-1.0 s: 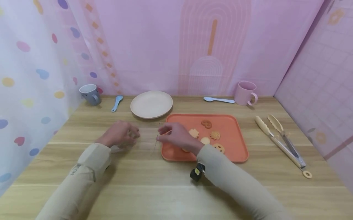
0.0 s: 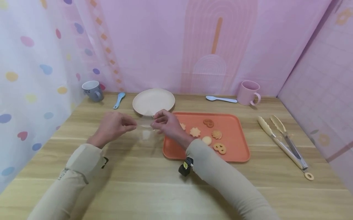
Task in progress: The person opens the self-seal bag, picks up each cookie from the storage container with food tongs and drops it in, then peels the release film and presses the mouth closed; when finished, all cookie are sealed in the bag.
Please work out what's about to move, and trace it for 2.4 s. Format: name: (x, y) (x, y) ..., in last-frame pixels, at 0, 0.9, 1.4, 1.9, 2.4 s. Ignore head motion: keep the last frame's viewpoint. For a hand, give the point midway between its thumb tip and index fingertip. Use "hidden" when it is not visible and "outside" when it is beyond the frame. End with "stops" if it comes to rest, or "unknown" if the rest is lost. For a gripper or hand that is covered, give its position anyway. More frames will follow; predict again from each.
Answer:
clear self-seal plastic bag: (138, 133) (137, 133) (136, 131) (137, 132) (139, 118)
left hand: (129, 126) (138, 122) (130, 109) (129, 110) (118, 100)
right hand: (145, 121) (145, 119) (146, 118) (145, 116) (155, 111)

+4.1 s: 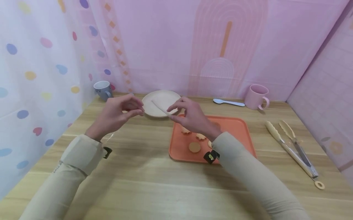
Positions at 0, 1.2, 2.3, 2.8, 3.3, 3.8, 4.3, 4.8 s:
clear self-seal plastic bag: (142, 124) (150, 136) (155, 142) (154, 140) (153, 137) (153, 135) (152, 133) (148, 135)
left hand: (135, 110) (148, 112) (158, 128) (153, 125) (154, 118) (150, 115) (149, 119) (145, 121)
right hand: (160, 116) (155, 129) (157, 129) (164, 128) (164, 130) (165, 128) (174, 123) (235, 134)

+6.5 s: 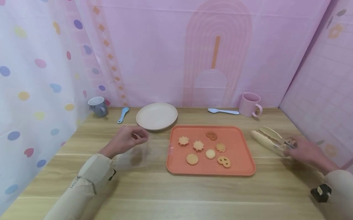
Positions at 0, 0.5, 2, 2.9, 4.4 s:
cream-tipped metal food tongs: (281, 145) (256, 141) (234, 142) (198, 143) (185, 141)
ridged golden shell cookie: (221, 147) (221, 147) (207, 142) (171, 145) (160, 144)
right hand: (274, 147) (247, 145) (224, 142) (191, 143) (178, 143)

